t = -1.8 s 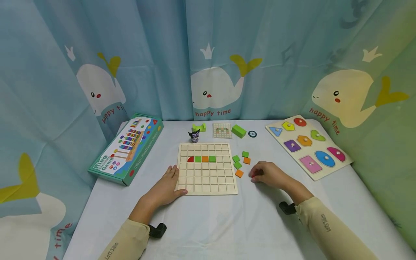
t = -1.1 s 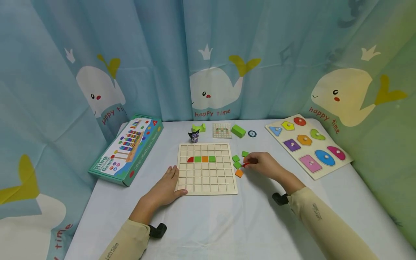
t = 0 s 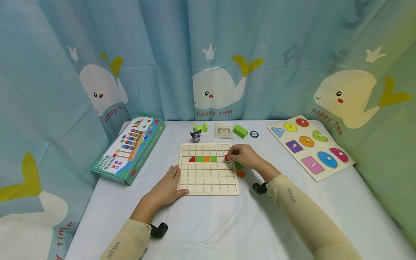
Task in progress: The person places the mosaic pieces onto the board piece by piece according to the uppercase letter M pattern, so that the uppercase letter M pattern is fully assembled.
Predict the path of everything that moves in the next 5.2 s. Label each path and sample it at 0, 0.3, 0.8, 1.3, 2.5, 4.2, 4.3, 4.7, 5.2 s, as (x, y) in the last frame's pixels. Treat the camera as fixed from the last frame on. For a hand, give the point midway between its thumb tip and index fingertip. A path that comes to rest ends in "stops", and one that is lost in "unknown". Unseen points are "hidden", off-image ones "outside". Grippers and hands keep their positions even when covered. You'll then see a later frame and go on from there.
green square tile: (247, 154) (247, 154) (247, 154) (247, 154) hidden (246, 154) (246, 154) (242, 154) (233, 155)
right hand: (236, 157) (231, 157) (229, 157) (229, 158) (244, 152) (255, 153) (255, 152) (252, 151) (242, 153)

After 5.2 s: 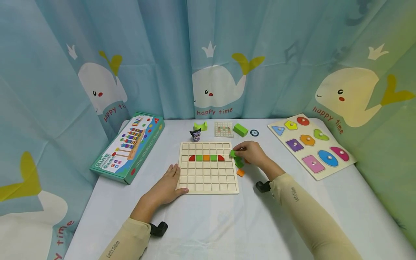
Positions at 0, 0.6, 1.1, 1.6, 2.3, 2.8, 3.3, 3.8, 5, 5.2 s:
green square tile: (233, 154) (220, 156) (209, 159) (199, 162) (192, 164) stops
right hand: (242, 152) (228, 155) (217, 157) (208, 160) (200, 162) (200, 164) (201, 163) (212, 160) (248, 157) (252, 157)

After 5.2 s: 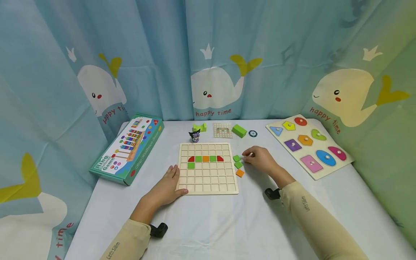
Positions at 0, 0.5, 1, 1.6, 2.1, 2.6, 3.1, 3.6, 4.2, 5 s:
orange square tile: hidden (247, 160) (248, 160) (245, 159) (235, 157) (223, 156) (210, 159) (201, 163) (194, 169) (191, 172)
right hand: (251, 157) (254, 160) (254, 160) (253, 157) (244, 155) (232, 155) (219, 158) (210, 161) (202, 166) (199, 170)

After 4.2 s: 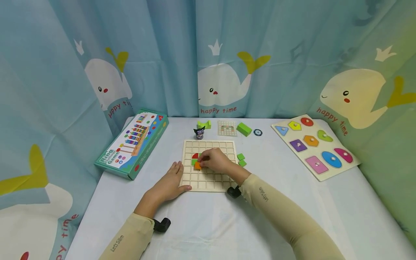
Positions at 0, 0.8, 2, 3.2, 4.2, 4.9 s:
right hand: (207, 164) (203, 167) (213, 164) (243, 155) (249, 156) (250, 156)

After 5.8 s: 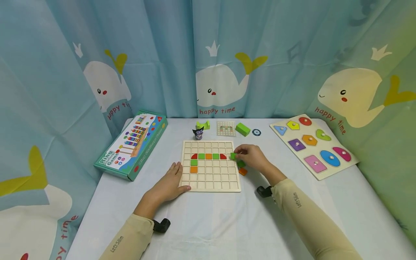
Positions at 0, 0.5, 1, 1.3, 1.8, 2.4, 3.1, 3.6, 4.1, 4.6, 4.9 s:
green square tile: (233, 156) (225, 157) (218, 159) (214, 160) (209, 161) stops
right hand: (243, 155) (235, 156) (227, 158) (223, 158) (219, 160) (217, 162) (217, 162) (221, 159) (233, 155) (243, 157) (246, 159)

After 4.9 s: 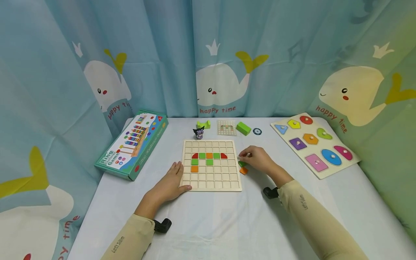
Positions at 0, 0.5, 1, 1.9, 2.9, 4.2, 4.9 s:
green square tile: (242, 163) (241, 163) (242, 162) (240, 160) (225, 161) stops
right hand: (247, 158) (249, 161) (250, 162) (251, 158) (235, 159) stops

